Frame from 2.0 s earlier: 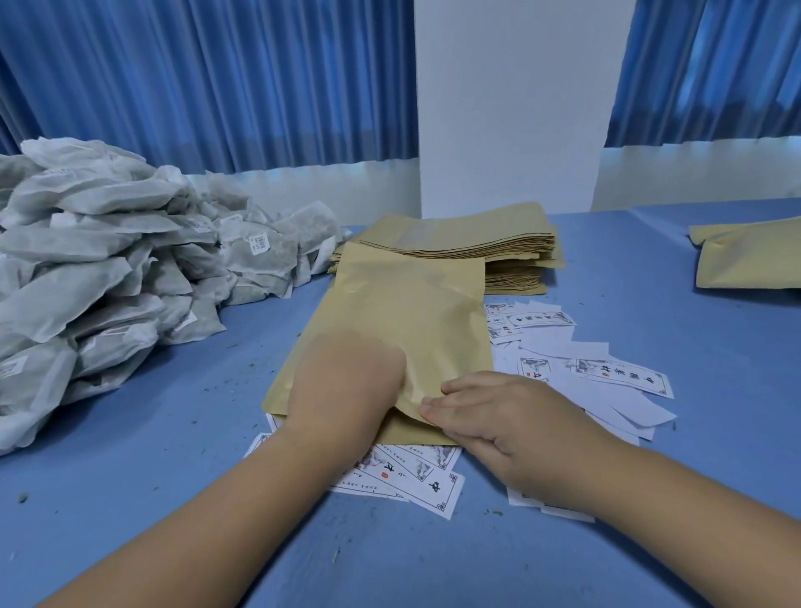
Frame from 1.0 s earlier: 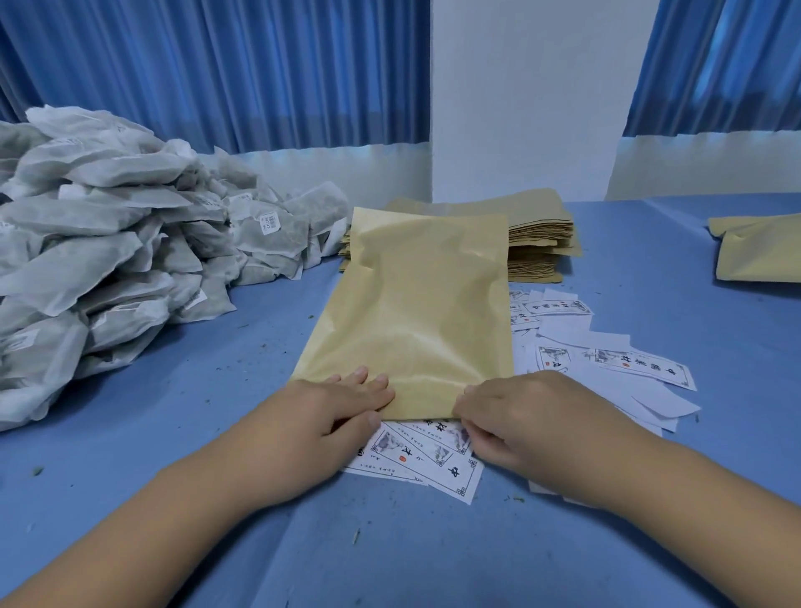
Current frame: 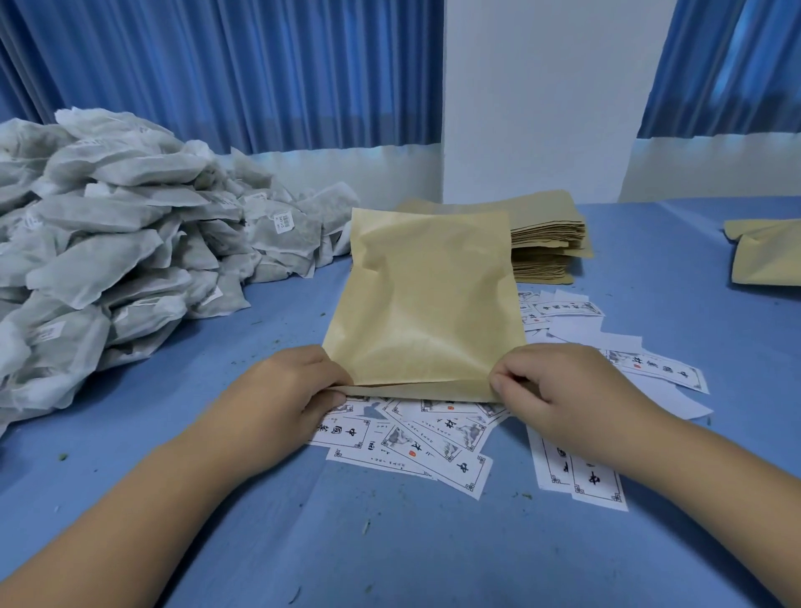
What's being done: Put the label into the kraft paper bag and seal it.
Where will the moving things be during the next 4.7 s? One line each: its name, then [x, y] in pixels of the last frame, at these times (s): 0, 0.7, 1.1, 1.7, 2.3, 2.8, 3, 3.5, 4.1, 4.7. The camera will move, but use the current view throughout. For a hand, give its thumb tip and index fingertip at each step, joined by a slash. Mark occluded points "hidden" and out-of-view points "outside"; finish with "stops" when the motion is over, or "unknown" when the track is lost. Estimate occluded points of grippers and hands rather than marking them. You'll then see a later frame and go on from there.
filled kraft paper bag: [428, 303] [422, 310] [427, 315] [436, 311] [443, 311] [441, 313] [444, 312] [441, 310] [551, 269] outside
left hand: [341, 390]/[355, 383] [323, 374]/[332, 375] [317, 400]/[324, 388] [350, 400]/[360, 392] [387, 389]/[381, 383] [432, 384]/[422, 382] [436, 377]/[423, 389] [413, 357]/[407, 362] [402, 344]/[404, 307] outside
right hand: [498, 378]/[505, 405] [510, 402]/[504, 380] [532, 385]/[524, 380] [511, 369]/[513, 374] [488, 364]/[488, 377] [484, 365]/[490, 382] [481, 367]/[488, 382] [528, 289]/[505, 287] [639, 355]/[644, 256] outside

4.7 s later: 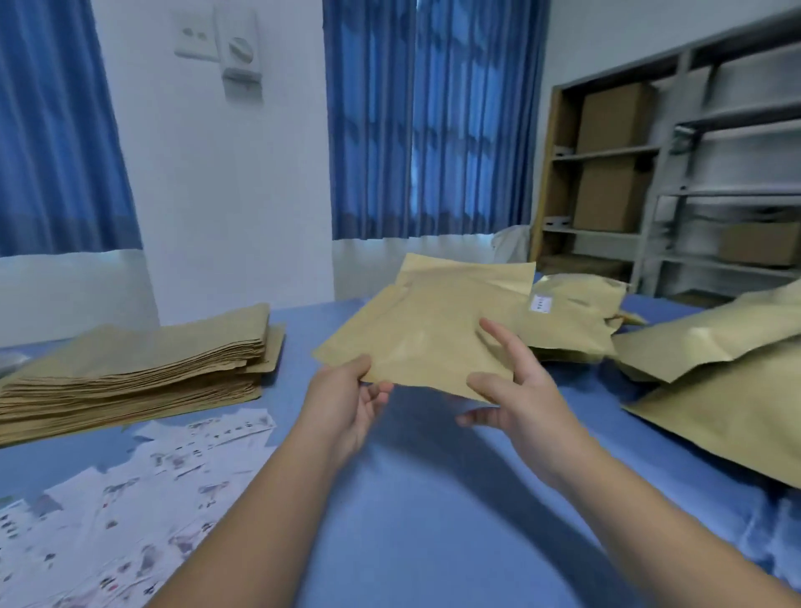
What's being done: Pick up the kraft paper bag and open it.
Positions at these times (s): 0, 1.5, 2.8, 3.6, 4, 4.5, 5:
kraft paper bag: [144, 347] [144, 347] [56, 395] [104, 484] [137, 496] [147, 510] [161, 510]
left hand: [371, 360]/[375, 361] outside outside outside outside outside outside/[14, 504]
right hand: [468, 379]/[474, 319] [105, 421]/[109, 406] outside outside outside outside outside/[12, 518]

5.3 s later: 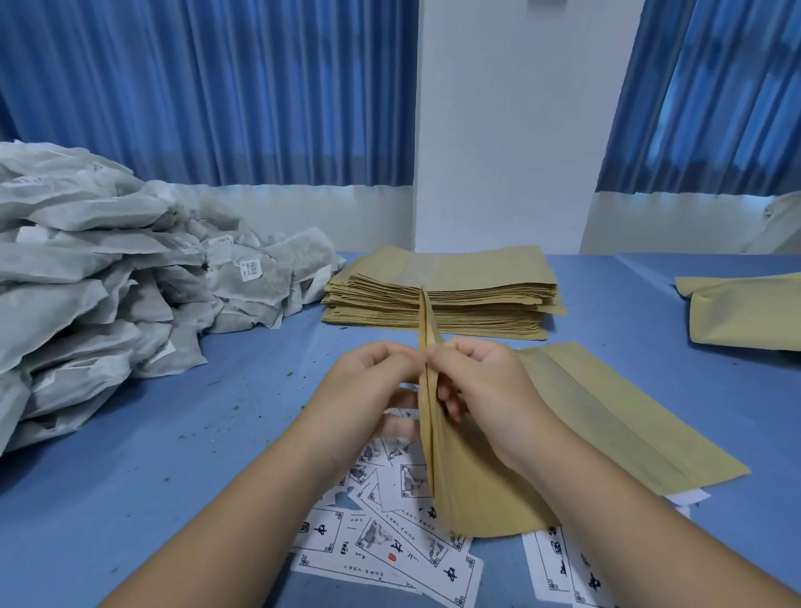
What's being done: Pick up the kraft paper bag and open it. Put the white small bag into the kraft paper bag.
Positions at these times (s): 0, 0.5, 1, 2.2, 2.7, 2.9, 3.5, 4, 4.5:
kraft paper bag: [569, 434] [572, 442] [576, 443] [402, 398] [391, 378] [397, 374] [412, 390] [439, 396] [432, 404]
pair of white sachets: [98, 211] [98, 211] [98, 211] [98, 211] [117, 204] [125, 202] [171, 137] [318, 282] [303, 344]
left hand: [429, 361]/[431, 371] [445, 395]/[429, 400] [423, 389]/[400, 385] [286, 304]/[290, 290] [133, 219]/[39, 167] [129, 228]/[54, 172] [160, 162]/[164, 144] [293, 309]/[317, 279] [274, 354]/[257, 347]
right hand: [422, 353]/[434, 380] [421, 368]/[446, 390] [458, 348]/[487, 362] [323, 308]/[319, 300] [328, 321]/[318, 313] [337, 317]/[325, 307] [335, 311]/[325, 300] [349, 291]/[339, 306] [353, 306]/[349, 293]

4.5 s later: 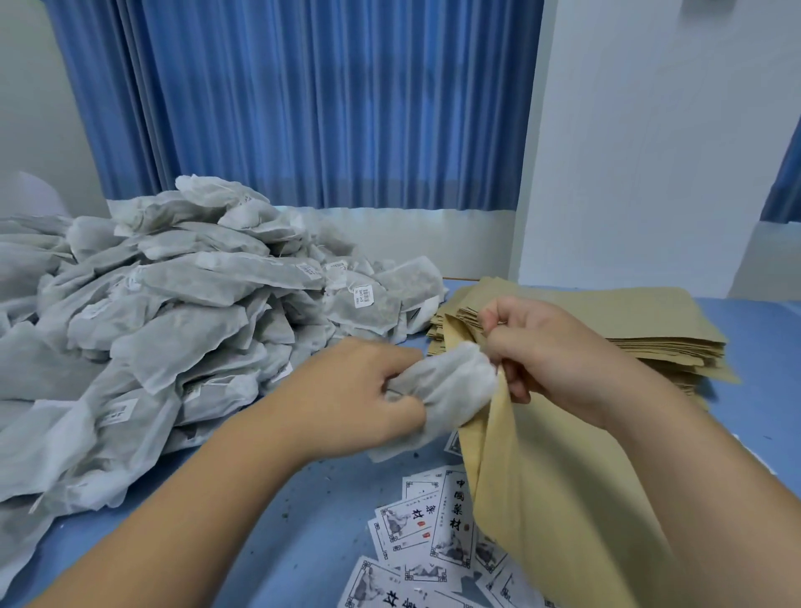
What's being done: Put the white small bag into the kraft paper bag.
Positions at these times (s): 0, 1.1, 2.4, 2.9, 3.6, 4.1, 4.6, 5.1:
kraft paper bag: [582, 489] [618, 490] [638, 481] [563, 441] [595, 432] [554, 324] [552, 330] [586, 342]
pair of white sachets: [436, 395] [498, 447] [549, 517] [510, 480] [456, 429] [534, 370] [557, 393] [520, 371]
left hand: [407, 405]/[386, 391] [445, 458]/[431, 439] [482, 496]/[509, 448] unknown
right hand: [491, 357]/[487, 342] [498, 355]/[489, 340] [479, 332]/[489, 339] [606, 373]/[616, 401] [614, 384]/[609, 373] [540, 233]/[553, 228] [551, 321]/[543, 333] [566, 301]/[542, 306]

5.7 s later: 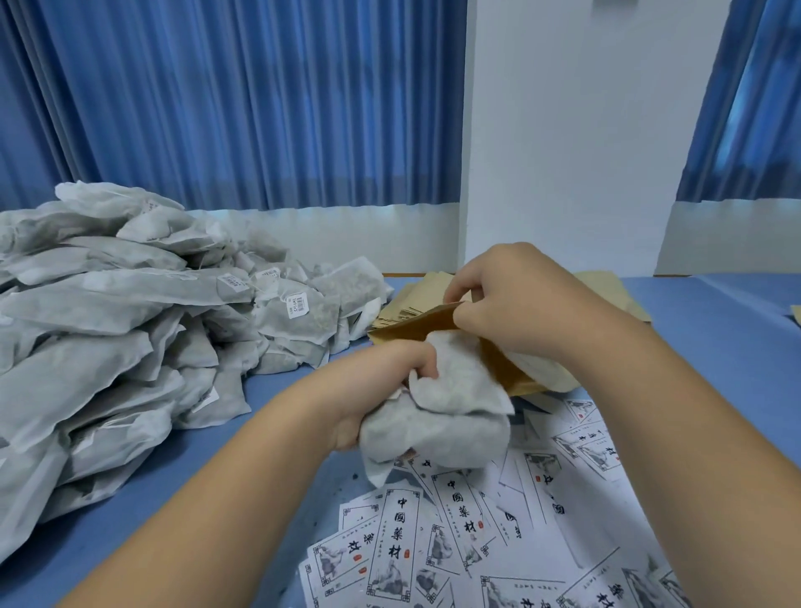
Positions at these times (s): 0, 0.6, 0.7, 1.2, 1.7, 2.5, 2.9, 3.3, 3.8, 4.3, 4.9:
kraft paper bag: [513, 349] [510, 356] [509, 357] [521, 338] [463, 353] [459, 344] [457, 348] [459, 346] [465, 345] [463, 340] [462, 339]
pair of white sachets: [444, 404] [430, 367] [429, 365] [459, 325] [445, 341] [428, 361] [428, 366] [431, 367] [446, 361] [455, 348] hidden
white sachet: [78, 311] [78, 311] [78, 311] [78, 311] [78, 311] [78, 311] [78, 311] [155, 304] [304, 314] [395, 401] [424, 371]
left hand: [435, 388]/[427, 387] [402, 321]/[405, 309] [398, 321]/[411, 313] [467, 348]/[493, 303] [437, 349]/[439, 357] [345, 323]/[377, 309] [119, 322]/[166, 271] [170, 315]/[184, 272] [308, 343]/[324, 301] [366, 437]/[386, 390] [438, 341]/[424, 315]
right hand: [461, 307]/[440, 310] [461, 316]/[438, 317] [459, 315]/[434, 318] [493, 287]/[464, 292] [439, 303]/[416, 320] [422, 319]/[400, 305] [422, 327]/[399, 317] [424, 327]/[400, 319] [438, 314]/[419, 308] [447, 303]/[417, 309] [439, 299]/[416, 306]

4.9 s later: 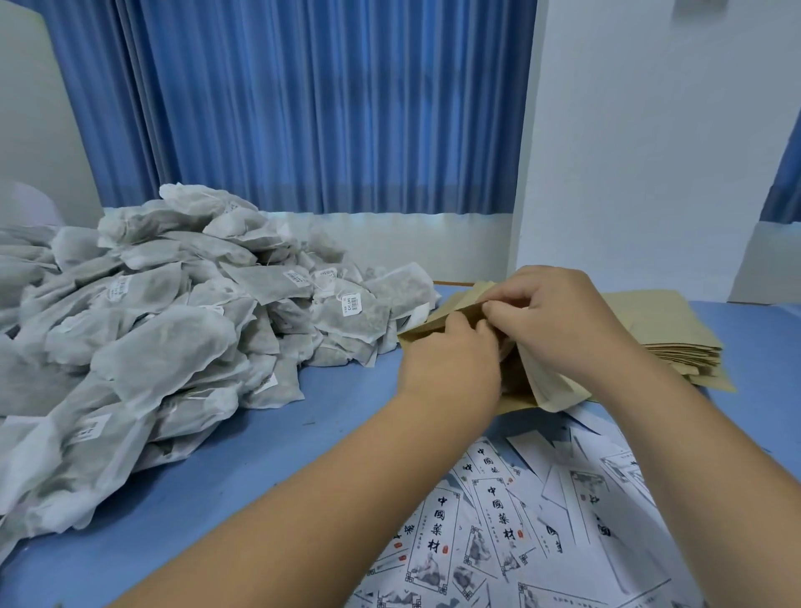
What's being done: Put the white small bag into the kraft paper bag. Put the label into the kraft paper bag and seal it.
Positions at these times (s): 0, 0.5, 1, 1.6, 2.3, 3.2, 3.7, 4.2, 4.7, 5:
kraft paper bag: [513, 349] [520, 350] [494, 352] [479, 358] [481, 358] [492, 357] [512, 355] stops
white sachet: [478, 374] [495, 359] [483, 366] [467, 375] [463, 377] hidden hidden hidden hidden hidden
white sachet: [163, 353] [163, 353] [163, 353] [148, 360] [329, 342] [425, 349] [490, 354] [484, 357] [485, 345] [486, 344]
white printed paper label: [434, 538] [434, 538] [434, 538] [434, 538] [434, 538] [434, 538] [434, 538] [436, 507] [490, 388] hidden
left hand: [488, 349]/[475, 323] [495, 371]/[487, 368] [479, 347]/[479, 323] [258, 342]/[257, 306] [314, 361]/[330, 329] [473, 353]/[475, 336] [469, 499]/[479, 461] [448, 524]/[462, 468] [497, 381]/[460, 394] [499, 370]/[475, 374]
right hand: [492, 308]/[469, 313] [502, 313]/[499, 333] [475, 294]/[468, 304] [463, 312]/[449, 324] [461, 321]/[444, 324] [474, 303]/[461, 311] [488, 297]/[468, 300] [484, 305]/[465, 311] stops

